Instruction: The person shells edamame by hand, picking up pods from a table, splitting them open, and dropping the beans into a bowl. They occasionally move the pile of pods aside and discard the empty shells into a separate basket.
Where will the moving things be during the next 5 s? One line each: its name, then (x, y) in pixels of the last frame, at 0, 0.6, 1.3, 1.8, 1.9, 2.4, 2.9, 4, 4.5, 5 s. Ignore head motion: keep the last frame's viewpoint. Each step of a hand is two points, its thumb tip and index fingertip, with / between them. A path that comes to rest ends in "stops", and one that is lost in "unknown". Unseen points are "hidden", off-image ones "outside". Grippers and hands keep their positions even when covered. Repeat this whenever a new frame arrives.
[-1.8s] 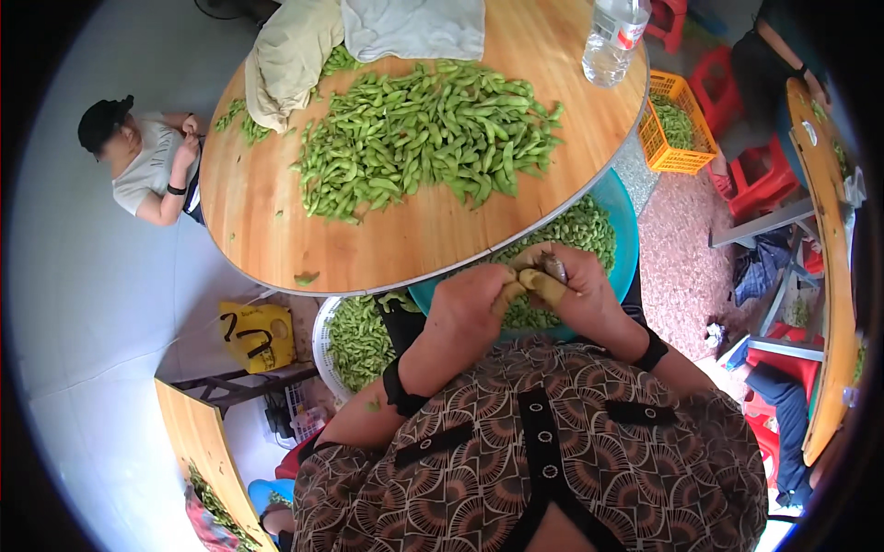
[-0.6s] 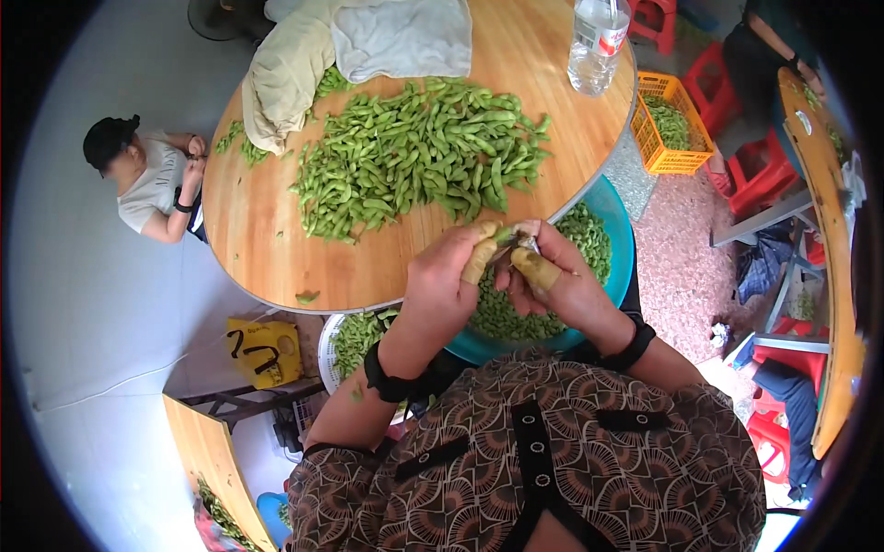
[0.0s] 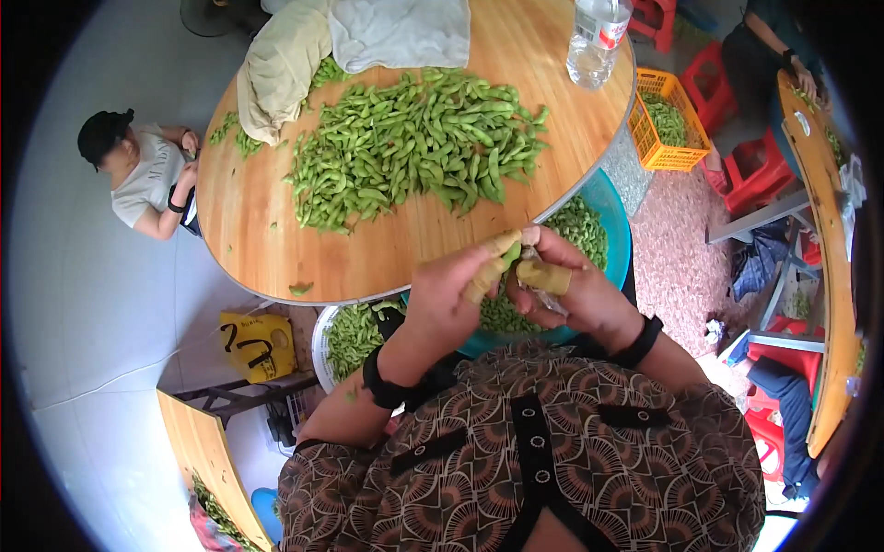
small metal knife: (539, 283) (528, 259) (534, 263) (520, 274) (522, 275) (532, 281) (518, 229) (538, 299) (536, 291) (526, 268)
green edamame pod: hidden hidden hidden hidden hidden hidden (466, 193) (500, 266) (502, 269) (509, 276)
left hand: (492, 257)/(507, 229) (497, 271)/(495, 247) (491, 270)/(492, 256) (473, 317)/(468, 311) (413, 301)/(408, 303) (404, 157)/(405, 147) (455, 201)/(460, 185) (492, 281)/(493, 260) (491, 273)/(491, 270) (501, 298)/(504, 281)
right hand: (525, 261)/(501, 250) (516, 261)/(506, 260) (517, 278)/(515, 250) (527, 286)/(515, 265) (541, 290)/(535, 277) (522, 292)/(522, 283) (509, 246)/(491, 227) (514, 272)/(493, 266) (523, 275)/(506, 271) (521, 281)/(515, 263)

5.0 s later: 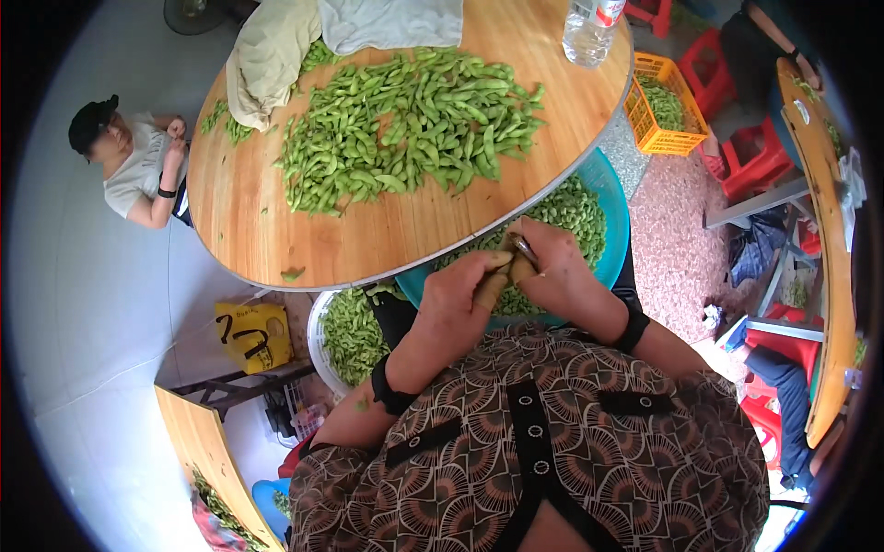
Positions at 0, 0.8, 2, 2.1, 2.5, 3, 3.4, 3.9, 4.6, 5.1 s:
small metal knife: (524, 248) (533, 267) (510, 230) (510, 230) (527, 267) (527, 268) (524, 242) (506, 252) (477, 216) (499, 215)
green edamame pod: hidden hidden (486, 224) (488, 228) (495, 247) (497, 235) (500, 244) hidden hidden hidden
green edamame pod: hidden hidden hidden hidden hidden hidden hidden hidden (453, 203) (478, 202)
left hand: (498, 279)/(501, 261) (380, 264)/(387, 245) (468, 245)/(477, 210) unknown
right hand: (518, 261)/(512, 243) (534, 268)/(526, 258) (509, 237)/(489, 223) (509, 237)/(489, 223) (512, 245)/(491, 234) (505, 246)/(491, 243) (508, 255)/(506, 228) (496, 265)/(495, 249) (473, 230)/(463, 234) (493, 220)/(473, 211)

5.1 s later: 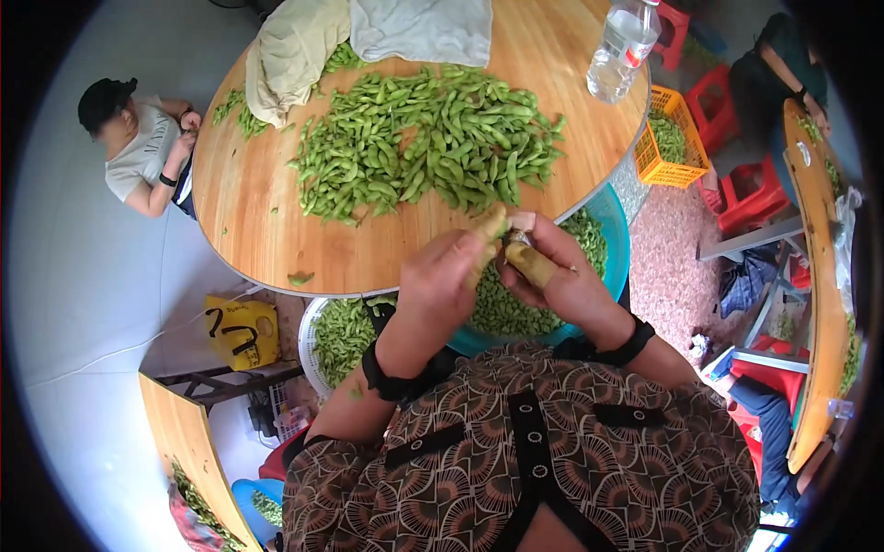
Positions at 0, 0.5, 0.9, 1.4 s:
small metal knife: (518, 240) (535, 286) (535, 263) (528, 260)
green edamame pod: (501, 226) (498, 249) (505, 260) (507, 264)
left hand: (485, 245)/(494, 206) (488, 260)/(491, 241) (491, 275)/(493, 266) (496, 280)/(498, 275)
right hand: (513, 244)/(493, 234) (514, 254)/(501, 258) (512, 277)/(516, 257) (519, 263)/(514, 264)

